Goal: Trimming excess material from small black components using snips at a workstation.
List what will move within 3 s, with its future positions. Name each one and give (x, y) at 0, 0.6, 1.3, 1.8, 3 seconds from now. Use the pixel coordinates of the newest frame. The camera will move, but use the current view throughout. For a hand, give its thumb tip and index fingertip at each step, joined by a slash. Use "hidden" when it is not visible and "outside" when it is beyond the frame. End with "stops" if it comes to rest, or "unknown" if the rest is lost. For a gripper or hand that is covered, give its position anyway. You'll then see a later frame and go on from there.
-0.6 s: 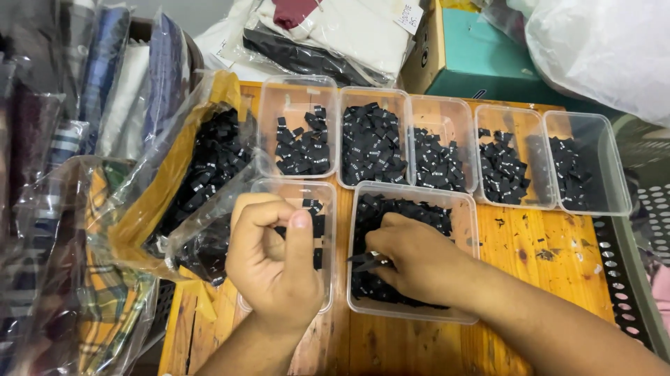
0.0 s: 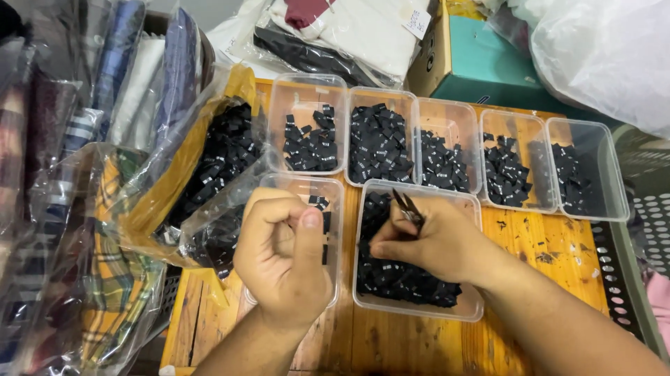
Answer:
black thread snips: (408, 208) (407, 218) (420, 221) (470, 214) (556, 219)
left hand: (308, 211)/(314, 221) (339, 218)/(343, 227) (351, 214)/(355, 219) (392, 217)/(391, 228) (398, 220)/(394, 225)
right hand: (374, 251)/(420, 234) (374, 234)/(411, 237) (387, 242)/(422, 235) (416, 242)/(464, 233) (507, 217)/(545, 239)

